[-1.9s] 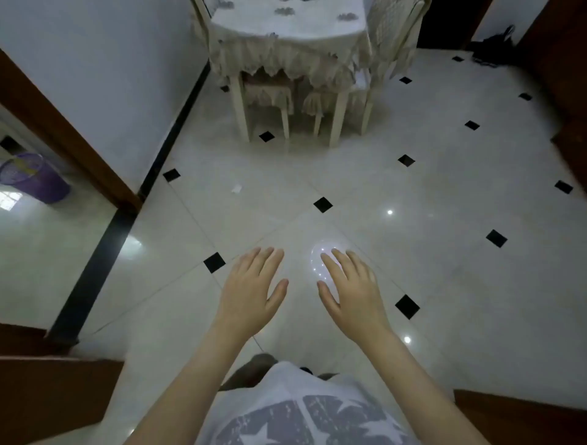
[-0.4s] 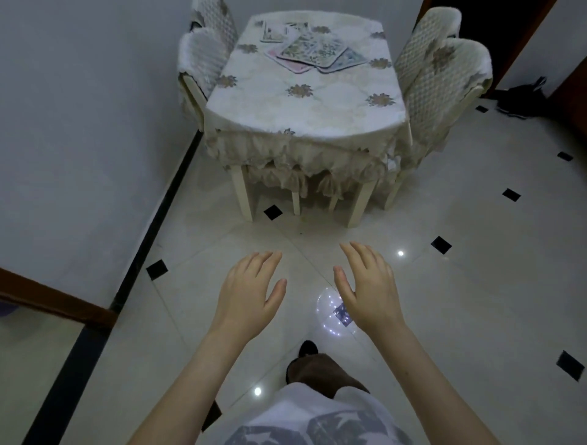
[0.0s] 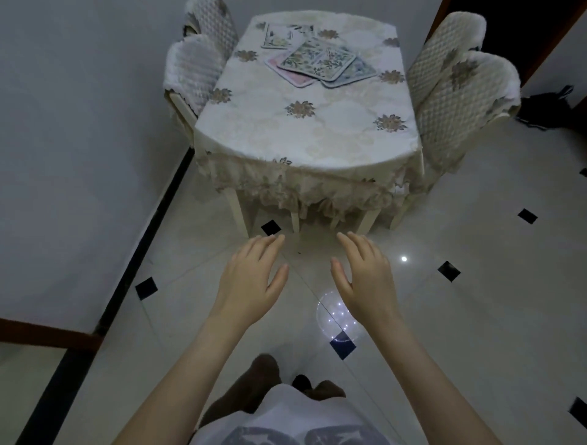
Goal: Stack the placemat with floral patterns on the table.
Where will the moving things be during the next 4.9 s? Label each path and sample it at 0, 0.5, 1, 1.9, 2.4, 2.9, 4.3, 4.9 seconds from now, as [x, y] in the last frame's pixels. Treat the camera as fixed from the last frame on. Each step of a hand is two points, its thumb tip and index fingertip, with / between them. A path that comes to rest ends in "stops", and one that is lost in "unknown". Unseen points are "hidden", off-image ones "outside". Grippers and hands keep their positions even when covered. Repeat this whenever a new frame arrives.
wildflower placemat with BEAUTIFUL in capitals: [317, 59] [317, 59] [317, 59] [317, 59] [317, 59] [317, 59] [320, 92] [320, 110]
left hand: [285, 263]/[280, 239] [278, 156]/[278, 146] [282, 103]/[283, 96] [319, 57]/[318, 52] [312, 46]/[311, 42] [300, 60]/[287, 54] [294, 90]/[293, 87] [291, 109]/[284, 110]
right hand: [335, 260]/[341, 238] [314, 163]/[321, 151] [312, 105]/[320, 104] [334, 57]/[337, 55] [328, 49]/[331, 46] [331, 66]/[338, 65] [352, 98]/[349, 90] [353, 112]/[354, 112]

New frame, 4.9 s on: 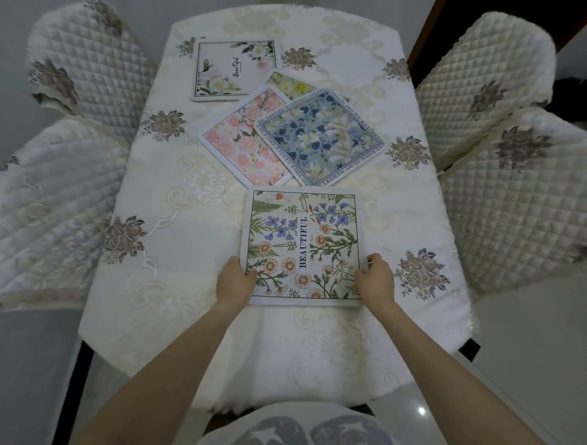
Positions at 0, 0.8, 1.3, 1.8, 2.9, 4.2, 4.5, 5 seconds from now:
blue floral placemat: [320, 137] [320, 137] [320, 137] [320, 128] [292, 198] [304, 244] stops
left hand: [254, 270]/[242, 269] [297, 188]/[286, 178] [298, 162]/[290, 162] [301, 162]/[295, 151] [249, 224]/[248, 211] [250, 255]/[245, 246] [245, 256]/[247, 253] [257, 221]/[247, 210]
right hand: [362, 272]/[364, 264] [329, 195]/[336, 176] [318, 174]/[323, 161] [320, 168]/[326, 156] [352, 214]/[358, 212] [359, 256]/[363, 258] [363, 255]/[366, 256] [334, 216]/[337, 198]

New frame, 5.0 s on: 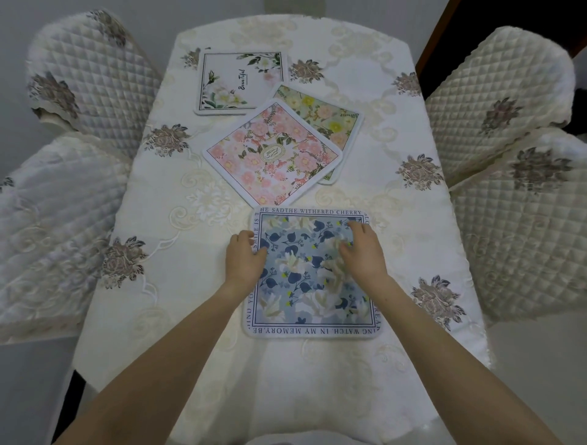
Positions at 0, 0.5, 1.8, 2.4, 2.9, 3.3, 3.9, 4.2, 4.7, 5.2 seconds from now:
pink floral placemat: [272, 154] [272, 154] [275, 162] [302, 241] [313, 268] [312, 269] [316, 272] [317, 272] [321, 270] [324, 272]
left hand: [264, 246]/[253, 234] [253, 196]/[239, 187] [244, 197]/[239, 175] [251, 264]/[253, 239] [253, 291]/[246, 281] [258, 289]/[251, 283] [265, 292]/[250, 281] [266, 291]/[253, 281] [268, 281]/[258, 274] [270, 275]/[257, 265]
right hand: [344, 242]/[348, 223] [299, 192]/[296, 175] [340, 183]/[340, 171] [366, 243]/[368, 243] [382, 283]/[381, 285] [378, 286]/[374, 293] [374, 277]/[378, 284] [375, 280]/[377, 283] [376, 271]/[381, 268] [380, 266]/[389, 260]

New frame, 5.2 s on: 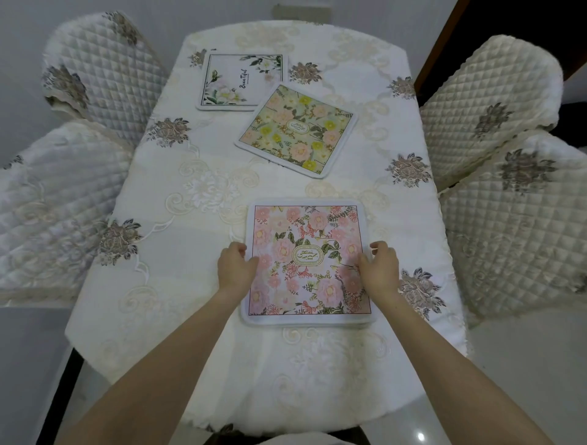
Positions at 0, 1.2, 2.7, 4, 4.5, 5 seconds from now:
left hand: [255, 258]/[244, 249] [386, 411]/[393, 378] outside outside outside outside
right hand: [361, 253]/[371, 249] [441, 436]/[448, 415] outside outside outside outside

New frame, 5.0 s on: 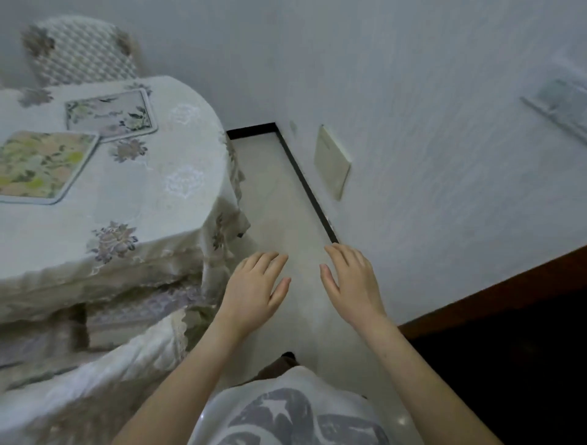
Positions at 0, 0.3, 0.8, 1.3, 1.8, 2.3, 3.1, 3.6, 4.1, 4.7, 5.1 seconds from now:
white floral placemat with Beautiful in script: [109, 116] [109, 116] [109, 116] [109, 116] [109, 116] [109, 116] [110, 115] [114, 103] [117, 86] [95, 102] [41, 131]
left hand: [287, 277]/[282, 256] [268, 188]/[261, 178] [251, 125]/[241, 124] [208, 105]/[196, 110] [150, 76]/[139, 82] [124, 83]/[113, 89] [120, 123]/[106, 133] [122, 117]/[118, 117] [119, 100]/[114, 97] [91, 116]/[82, 115] [23, 146]/[10, 149]
right hand: [325, 266]/[328, 249] [297, 183]/[298, 174] [269, 118]/[264, 113] [219, 99]/[211, 97] [161, 71]/[153, 70] [124, 73]/[115, 74] [109, 93]/[98, 88] [107, 72]/[104, 75] [109, 53]/[105, 56] [94, 68]/[90, 70] [45, 95]/[42, 98]

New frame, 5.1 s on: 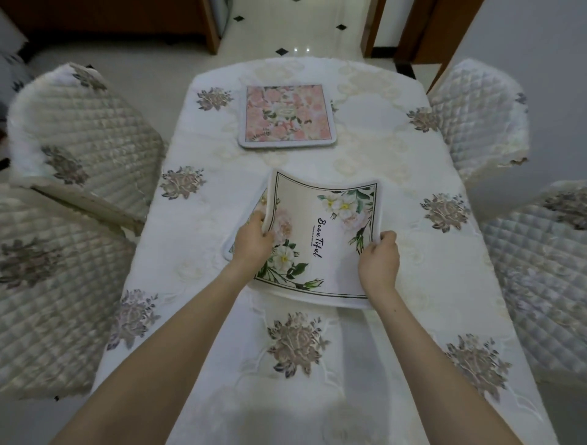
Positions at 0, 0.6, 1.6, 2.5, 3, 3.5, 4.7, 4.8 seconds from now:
white floral placemat with Beautiful in script: [318, 240] [305, 223] [303, 232] [311, 328] [284, 419] outside outside outside
left hand: [267, 231]/[266, 219] [251, 214]/[247, 204] [255, 229]/[245, 221] [251, 332]/[241, 326] outside outside outside outside
right hand: [379, 245]/[378, 239] [355, 243]/[358, 243] [355, 243]/[359, 247] [374, 338]/[377, 343] [357, 421]/[365, 427] outside outside outside

